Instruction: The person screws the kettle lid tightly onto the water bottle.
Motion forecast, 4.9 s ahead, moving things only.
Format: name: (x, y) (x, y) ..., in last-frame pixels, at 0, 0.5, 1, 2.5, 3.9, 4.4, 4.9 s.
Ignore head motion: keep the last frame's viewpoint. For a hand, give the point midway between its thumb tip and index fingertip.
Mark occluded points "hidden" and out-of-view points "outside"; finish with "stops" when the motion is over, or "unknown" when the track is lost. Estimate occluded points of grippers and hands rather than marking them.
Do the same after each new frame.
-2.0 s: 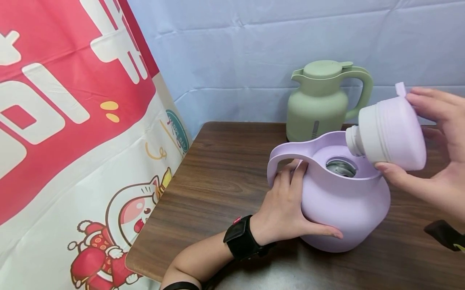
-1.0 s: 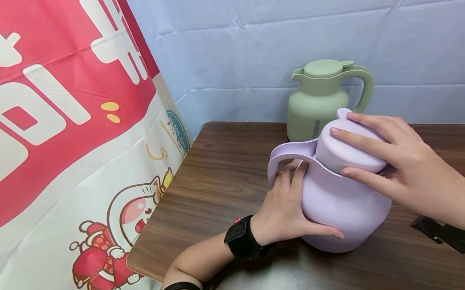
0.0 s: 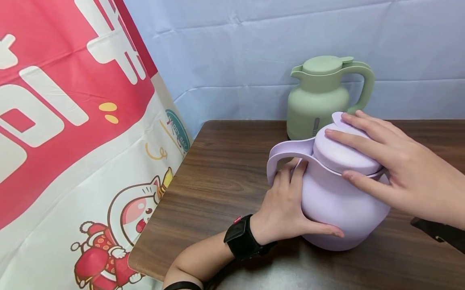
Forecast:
right hand: (343, 157) (345, 153) (350, 144) (365, 147) unknown

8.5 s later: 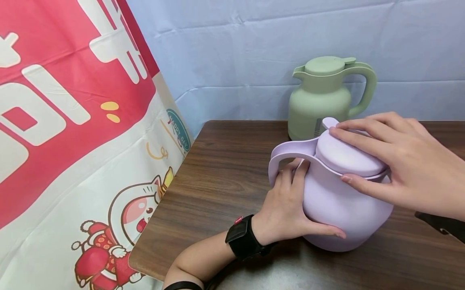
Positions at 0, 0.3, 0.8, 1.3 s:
right hand: (341, 158) (344, 159) (354, 162) (360, 164)

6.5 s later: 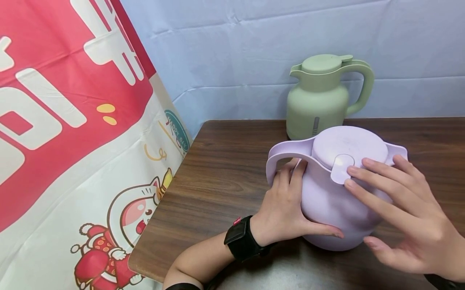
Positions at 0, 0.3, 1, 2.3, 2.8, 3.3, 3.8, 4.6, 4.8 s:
right hand: (365, 213) (356, 210) (341, 203) (319, 184) (313, 179) (311, 179) (304, 185) (302, 188) (302, 189)

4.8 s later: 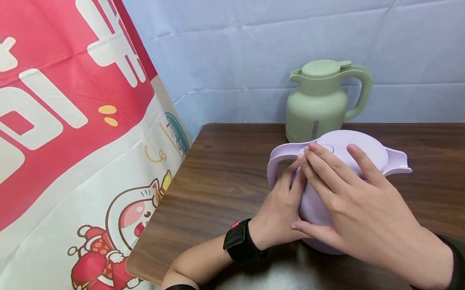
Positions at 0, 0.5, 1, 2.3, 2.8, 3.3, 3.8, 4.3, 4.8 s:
purple kettle lid: (352, 154) (353, 155) (353, 154) (361, 149) (361, 144) (357, 140) (350, 138) stops
purple kettle body: (341, 199) (342, 200) (341, 200) (346, 195) (346, 190) (345, 185) (342, 182) stops
left hand: (323, 194) (324, 193) (299, 169) (308, 182) (301, 184) (307, 166) (316, 174) stops
right hand: (303, 190) (308, 188) (314, 198) (397, 168) (414, 143) (400, 134) (389, 136) (383, 137) (376, 163)

